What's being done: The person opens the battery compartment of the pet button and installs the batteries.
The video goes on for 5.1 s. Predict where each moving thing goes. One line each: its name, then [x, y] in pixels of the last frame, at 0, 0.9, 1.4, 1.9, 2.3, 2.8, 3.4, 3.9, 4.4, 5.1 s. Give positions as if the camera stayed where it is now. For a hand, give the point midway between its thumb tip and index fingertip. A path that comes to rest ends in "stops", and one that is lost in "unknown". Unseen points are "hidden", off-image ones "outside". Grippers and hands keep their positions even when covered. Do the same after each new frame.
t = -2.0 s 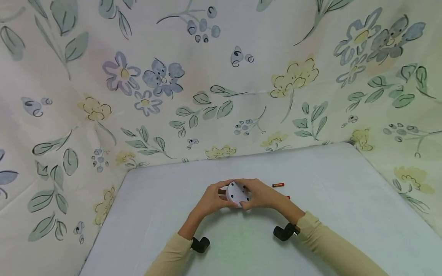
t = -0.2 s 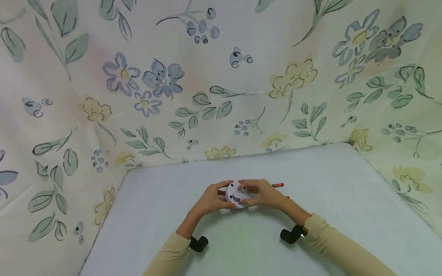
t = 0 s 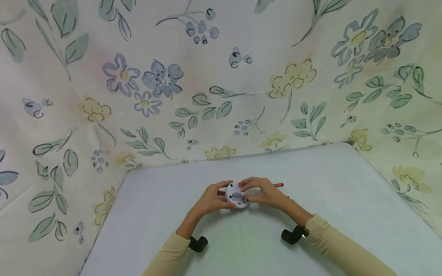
white battery cover: [242, 192] [255, 184] [275, 181] [293, 183] [296, 190] [295, 196] stops
right hand: [242, 196] [260, 186] [282, 183] [299, 186] [301, 193] [297, 188] [289, 183] [282, 184] [280, 186] [279, 187]

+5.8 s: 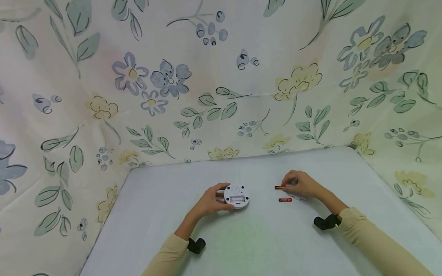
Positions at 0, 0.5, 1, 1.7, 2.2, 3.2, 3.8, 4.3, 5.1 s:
red and black battery: [280, 187] [276, 184] [264, 183] [252, 191] [249, 194] [239, 196] stops
right hand: [283, 189] [279, 186] [266, 187] [255, 194] [251, 195] [241, 198] [244, 193] [240, 190] [240, 191]

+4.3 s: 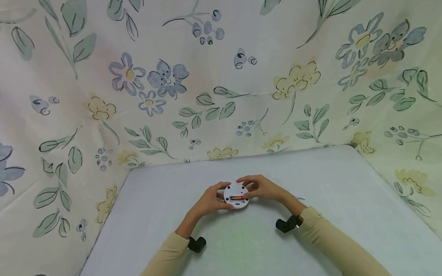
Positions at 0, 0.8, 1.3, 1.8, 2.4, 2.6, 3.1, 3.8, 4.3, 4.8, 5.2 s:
red and black battery: [283, 199] [283, 199] [283, 199] [283, 199] [283, 199] [283, 199] [283, 199] [281, 198] [279, 196] [279, 193] [277, 189]
right hand: [239, 190] [239, 191] [247, 189] [263, 183] [280, 189] [282, 194] [281, 200] [280, 202] [278, 200] [278, 197] [276, 194]

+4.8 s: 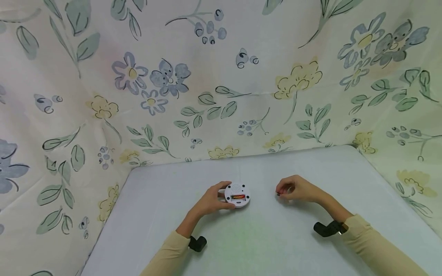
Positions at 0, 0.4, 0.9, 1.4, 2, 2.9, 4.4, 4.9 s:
red and black battery: [280, 192] [278, 189] [268, 188] [257, 188] [251, 191] [247, 191] [237, 196] [235, 198]
right hand: [279, 197] [277, 193] [267, 191] [256, 192] [248, 190] [251, 189] [240, 197] [237, 200]

